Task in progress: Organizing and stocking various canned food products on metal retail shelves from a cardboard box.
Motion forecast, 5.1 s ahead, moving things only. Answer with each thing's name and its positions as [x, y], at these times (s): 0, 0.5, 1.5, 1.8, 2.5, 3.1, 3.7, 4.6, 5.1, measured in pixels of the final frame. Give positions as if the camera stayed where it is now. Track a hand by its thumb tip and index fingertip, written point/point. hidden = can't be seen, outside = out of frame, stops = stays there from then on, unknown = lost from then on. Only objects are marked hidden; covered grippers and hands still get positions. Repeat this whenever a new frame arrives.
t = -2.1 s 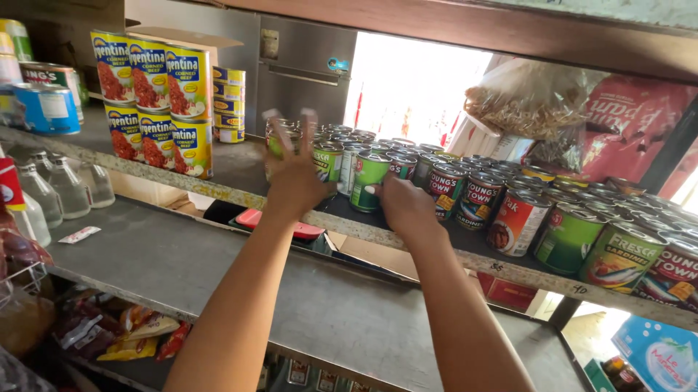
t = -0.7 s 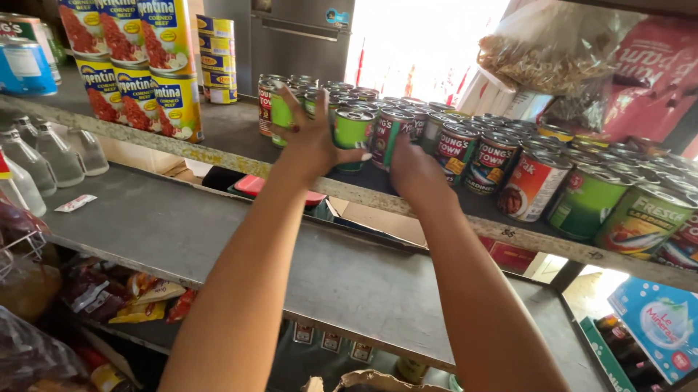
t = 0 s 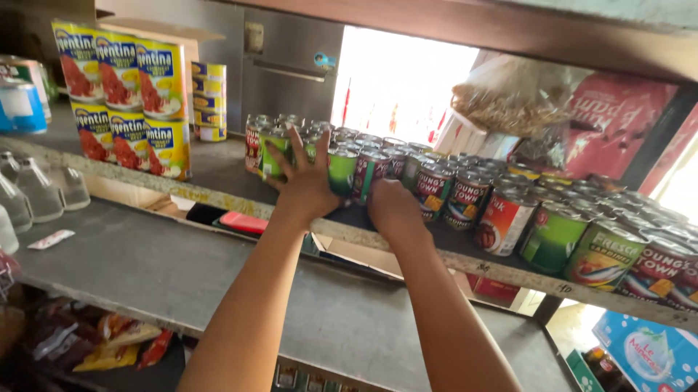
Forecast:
yellow and red 555 can: hidden hidden hidden hidden outside outside [567, 264] [552, 233] [526, 230]
green sardine can: [341, 171] [339, 175] [347, 177] [364, 185] stops
green Fresca sardine can: [311, 152] [307, 162] [311, 165] hidden hidden hidden [327, 171] stops
left hand: [358, 203]/[325, 125] [348, 206]/[323, 133] [348, 200]/[346, 137] [340, 216]/[343, 178] outside outside [531, 311]/[531, 238] [485, 275]/[494, 228] [489, 286]/[491, 240]
right hand: [375, 191]/[382, 197] [379, 216]/[390, 202] [456, 224]/[467, 216] [457, 249]/[457, 239] outside outside [515, 261]/[547, 232] [505, 260]/[538, 221] [499, 267]/[509, 236]

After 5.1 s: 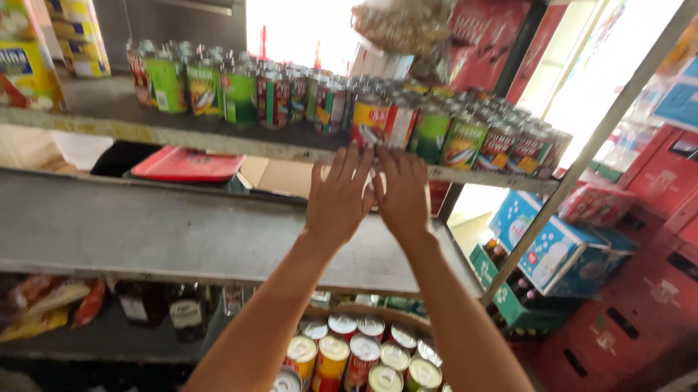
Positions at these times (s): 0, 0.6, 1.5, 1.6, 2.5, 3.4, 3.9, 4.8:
yellow and red 555 can: [330, 363] [330, 363] [330, 380] [329, 386] [365, 260] [398, 116] [394, 117] [370, 131]
left hand: [370, 188]/[367, 150] [337, 312]/[347, 294] [343, 382]/[341, 330] [341, 382]/[339, 330] [373, 258]/[355, 219] [401, 166]/[376, 113] [400, 182]/[390, 126] [355, 271]/[371, 232]
right hand: [377, 173]/[383, 146] [375, 298]/[373, 266] [348, 347]/[345, 331] [349, 351]/[342, 333] [352, 304]/[368, 253] [376, 156]/[407, 129] [379, 172]/[392, 132] [367, 257]/[374, 209]

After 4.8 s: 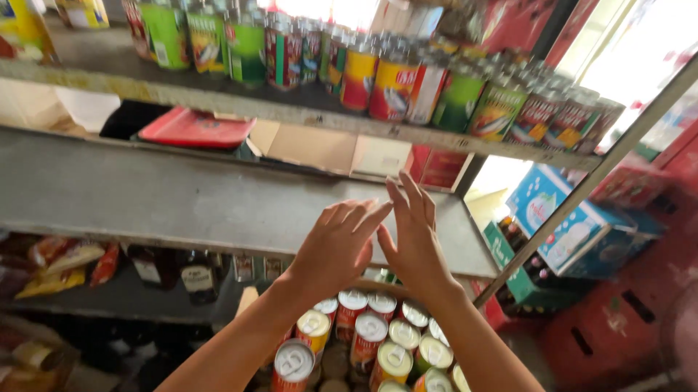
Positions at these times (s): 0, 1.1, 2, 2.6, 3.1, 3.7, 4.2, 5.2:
orange Uni Pak squid can: [350, 313] [353, 300] [362, 267] [437, 120] [421, 75] [426, 71] [387, 82] [358, 76]
left hand: [367, 243]/[386, 204] [346, 315]/[351, 304] [366, 302]/[362, 257] [437, 166]/[406, 108] [427, 108]/[394, 77] [423, 104]/[394, 59] [398, 116]/[358, 80] [362, 145]/[354, 91]
right hand: [380, 228]/[389, 179] [358, 319]/[356, 298] [375, 275]/[391, 262] [417, 198]/[463, 137] [415, 128]/[443, 79] [412, 127]/[442, 80] [393, 137]/[407, 94] [365, 147]/[372, 109]

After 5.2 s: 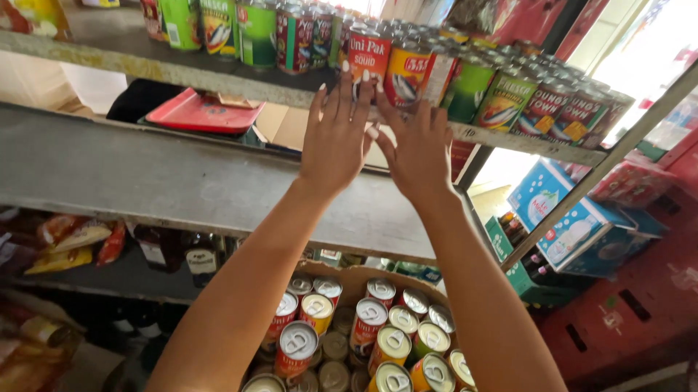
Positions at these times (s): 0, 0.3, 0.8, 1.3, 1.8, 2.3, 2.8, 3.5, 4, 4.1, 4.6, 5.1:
orange Uni Pak squid can: [368, 61] [366, 69] [363, 79] stops
orange Uni Pak squid can: [368, 324] [368, 324] [368, 324] [368, 324] [368, 324] [362, 326] [374, 275] [475, 119] [438, 105] [439, 103] [440, 86] [426, 92]
left hand: [368, 131]/[363, 76] [366, 141]/[358, 92] [371, 234]/[371, 193] [354, 300]/[350, 281] [345, 311]/[347, 289] [342, 308]/[348, 297] [363, 311]/[375, 252] [437, 170]/[423, 105] [420, 156]/[402, 111] [420, 155]/[402, 113] [415, 131]/[402, 99] [404, 140]/[396, 94]
right hand: [371, 133]/[380, 95] [369, 138]/[380, 98] [372, 222]/[383, 171] [358, 282]/[358, 271] [352, 307]/[356, 287] [363, 353]/[354, 309] [376, 294]/[371, 264] [440, 156]/[530, 101] [417, 128]/[472, 80] [417, 126]/[474, 76] [415, 101]/[473, 56] [404, 114]/[464, 61]

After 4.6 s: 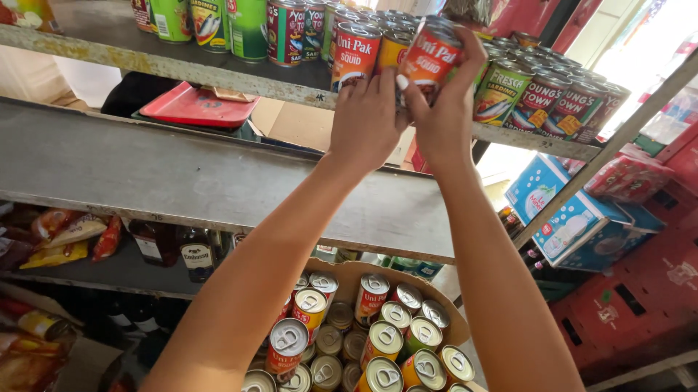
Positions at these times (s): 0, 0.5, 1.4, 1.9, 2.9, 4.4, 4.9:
orange Uni Pak squid can: [430, 62] [416, 69] [420, 60] [411, 68] hidden hidden hidden
orange Uni Pak squid can: [372, 297] [372, 297] [372, 297] [372, 297] [372, 297] [372, 297] [355, 289]
left hand: [407, 112]/[393, 78] [395, 121]/[386, 73] [392, 127]/[402, 74] [390, 130]/[406, 89] [381, 163]/[396, 118] [342, 284]/[355, 256] [346, 311]/[347, 283]
right hand: [405, 80]/[464, 31] [395, 93]/[455, 36] [404, 107]/[443, 63] [408, 109]/[429, 68] [403, 123]/[413, 99] [352, 338]/[337, 297] [357, 309]/[345, 293]

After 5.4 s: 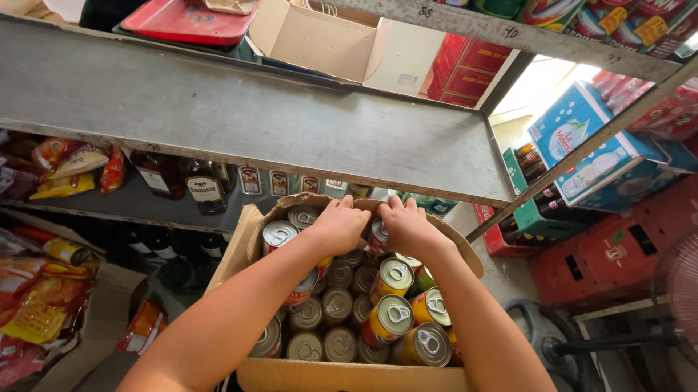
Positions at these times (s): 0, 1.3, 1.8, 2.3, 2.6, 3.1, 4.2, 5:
orange Uni Pak squid can: [381, 233] outside outside outside outside outside hidden hidden
left hand: [362, 248]/[360, 224] outside [464, 8]/outside [445, 40]/outside [446, 34]/outside [445, 32]/outside [360, 224]/[366, 198] [365, 258]/[369, 247]
right hand: [380, 251]/[382, 214] outside outside outside outside outside [376, 205]/[377, 198] [383, 296]/[375, 268]

